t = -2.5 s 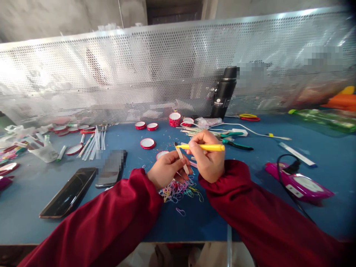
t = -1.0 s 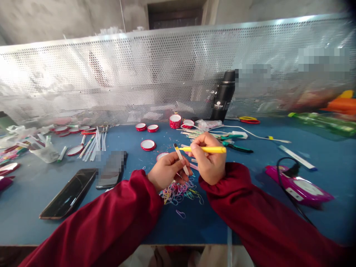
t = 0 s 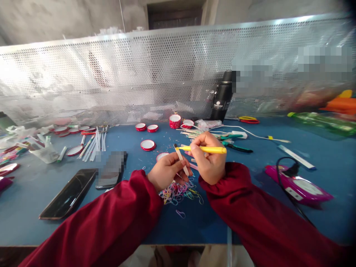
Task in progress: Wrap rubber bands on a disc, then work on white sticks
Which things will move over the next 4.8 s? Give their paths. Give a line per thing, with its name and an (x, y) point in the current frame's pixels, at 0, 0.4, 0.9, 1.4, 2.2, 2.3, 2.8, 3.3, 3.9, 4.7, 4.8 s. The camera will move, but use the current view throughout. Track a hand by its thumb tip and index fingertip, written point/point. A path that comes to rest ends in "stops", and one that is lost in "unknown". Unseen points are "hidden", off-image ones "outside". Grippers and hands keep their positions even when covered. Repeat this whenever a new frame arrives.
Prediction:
yellow marker pen: (202, 150) (203, 149) (200, 151) (201, 149) (202, 149) (202, 149) (201, 149) (204, 148) (203, 147) (191, 146) (191, 147)
left hand: (192, 160)/(188, 164) (192, 160)/(188, 165) (191, 160)/(188, 165) (191, 160)/(187, 164) (192, 160)/(188, 165) (192, 160)/(187, 165) (193, 160)/(188, 165) (192, 160)/(187, 164) (192, 158)/(187, 164) (186, 154)/(183, 159) (185, 155)/(183, 159)
right hand: (191, 144)/(193, 149) (191, 145)/(193, 149) (189, 147)/(191, 150) (190, 145)/(192, 149) (190, 146)/(192, 148) (190, 146)/(192, 148) (191, 145)/(192, 148) (192, 144)/(193, 148) (192, 143)/(193, 148) (177, 148)/(180, 142) (176, 150)/(180, 143)

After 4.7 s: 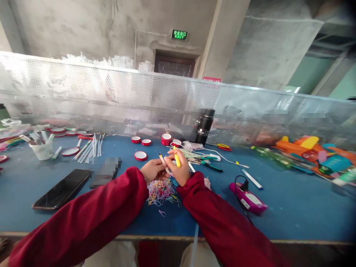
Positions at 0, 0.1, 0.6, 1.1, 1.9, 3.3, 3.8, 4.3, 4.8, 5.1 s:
left hand: (172, 163)/(169, 167) (171, 164)/(169, 167) (174, 167)/(169, 171) (173, 167)/(171, 169) (174, 169)/(171, 173) (171, 169)/(169, 174) stops
right hand: (166, 158)/(169, 154) (165, 159)/(168, 154) (165, 158)/(170, 155) (168, 156)/(172, 154) (166, 157)/(171, 154) (176, 151)/(177, 158) (172, 154)/(174, 161) stops

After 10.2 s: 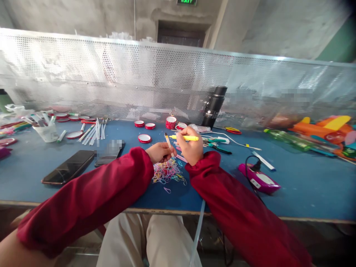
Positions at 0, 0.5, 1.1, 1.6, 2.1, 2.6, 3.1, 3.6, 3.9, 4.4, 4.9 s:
right hand: (178, 133)/(180, 138) (178, 132)/(180, 138) (177, 132)/(179, 136) (184, 126)/(179, 130) (181, 133)/(183, 134) (182, 132)/(184, 135) stops

